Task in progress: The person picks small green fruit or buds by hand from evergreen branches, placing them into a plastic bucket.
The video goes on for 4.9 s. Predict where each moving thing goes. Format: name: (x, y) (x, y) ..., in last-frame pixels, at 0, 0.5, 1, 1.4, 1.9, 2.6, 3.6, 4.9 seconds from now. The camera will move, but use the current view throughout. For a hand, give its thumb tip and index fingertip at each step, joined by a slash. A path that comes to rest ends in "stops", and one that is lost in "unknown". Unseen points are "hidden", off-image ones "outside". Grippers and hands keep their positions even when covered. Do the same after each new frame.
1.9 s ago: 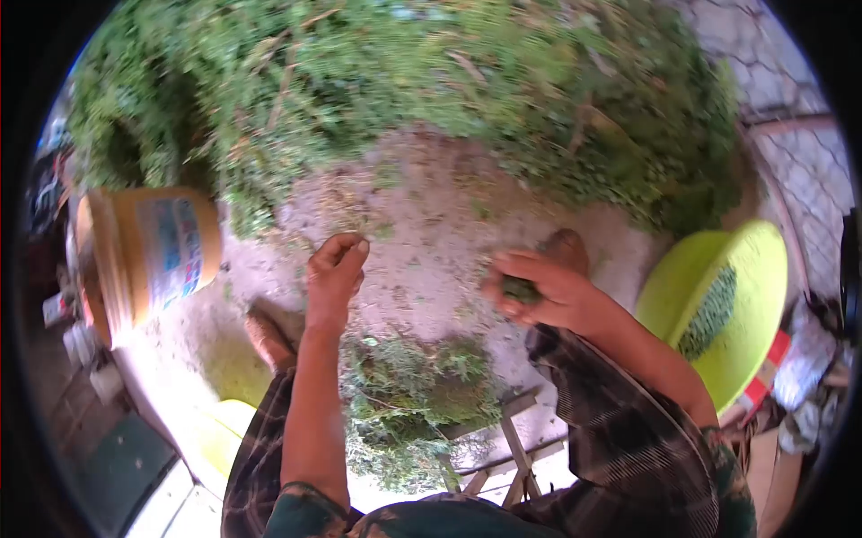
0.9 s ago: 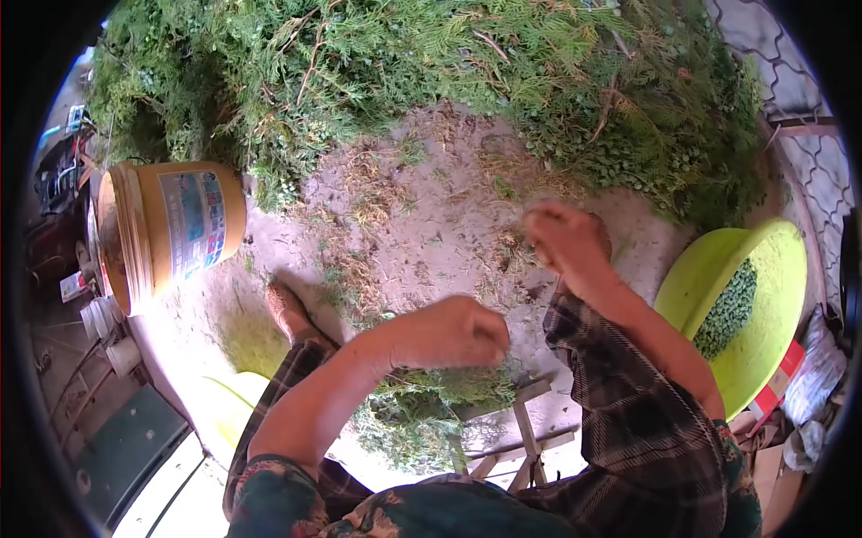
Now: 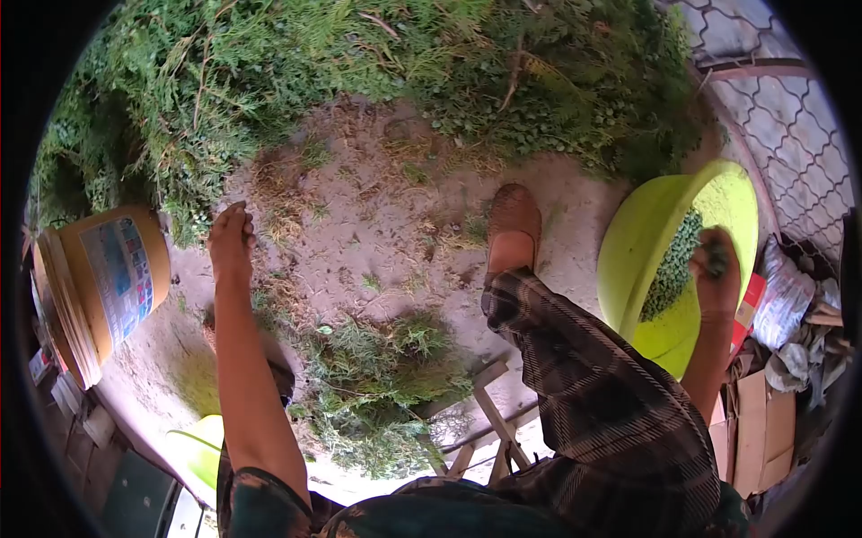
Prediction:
few loose green cones: hidden (420, 162) (401, 159) hidden hidden hidden hidden hidden
small evergreen sprig with cones: hidden hidden hidden hidden hidden (262, 191) (444, 224) (415, 236)
left hand: (237, 205)/(243, 203) (443, 165)/(439, 164) (426, 154)/(422, 149) (699, 265)/(690, 222) (223, 180)/(208, 180) (239, 204)/(261, 172) (344, 245)/(345, 212) (334, 235)/(348, 219)
right hand: (715, 236)/(707, 232) (472, 250)/(470, 253) (469, 241)/(468, 237) (466, 241)/(460, 230) (467, 234)/(461, 228) (454, 233)/(451, 226) (420, 172)/(376, 196) (429, 232)/(414, 232)

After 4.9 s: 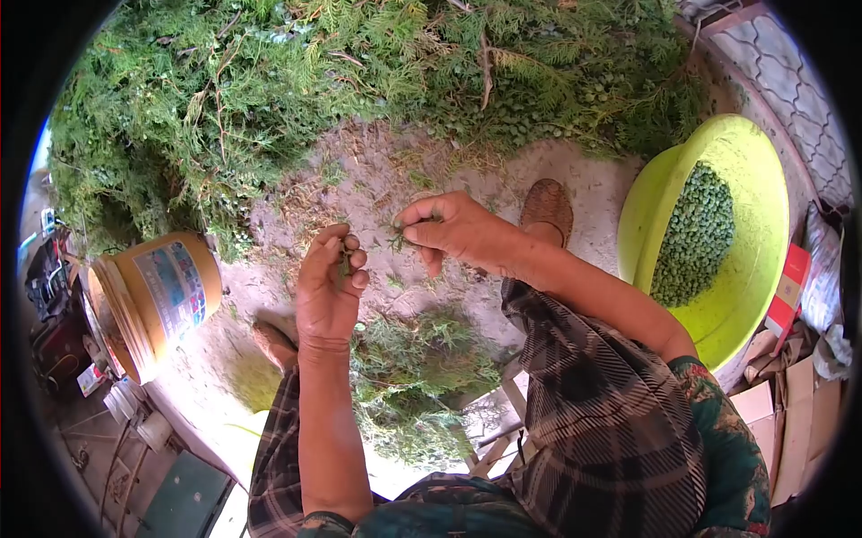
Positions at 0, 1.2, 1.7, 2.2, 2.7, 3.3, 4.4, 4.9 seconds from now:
small evergreen sprig with cones: (399, 235) (396, 258) (365, 274) (395, 256) (364, 247) (385, 245) (389, 232) hidden
left hand: (329, 241)/(342, 228) (387, 256)/(390, 247) (356, 255)/(364, 254) (378, 239)/(389, 240) (344, 247)/(360, 213) (377, 241)/(386, 219) (376, 235)/(389, 225) (266, 243)/(266, 239)
right hand: (406, 231)/(400, 233) (396, 257)/(398, 257) (405, 260)/(402, 262) (408, 255)/(410, 254) (399, 200)/(393, 200) (397, 229)/(392, 219) (404, 234)/(413, 238) (441, 274)/(450, 274)

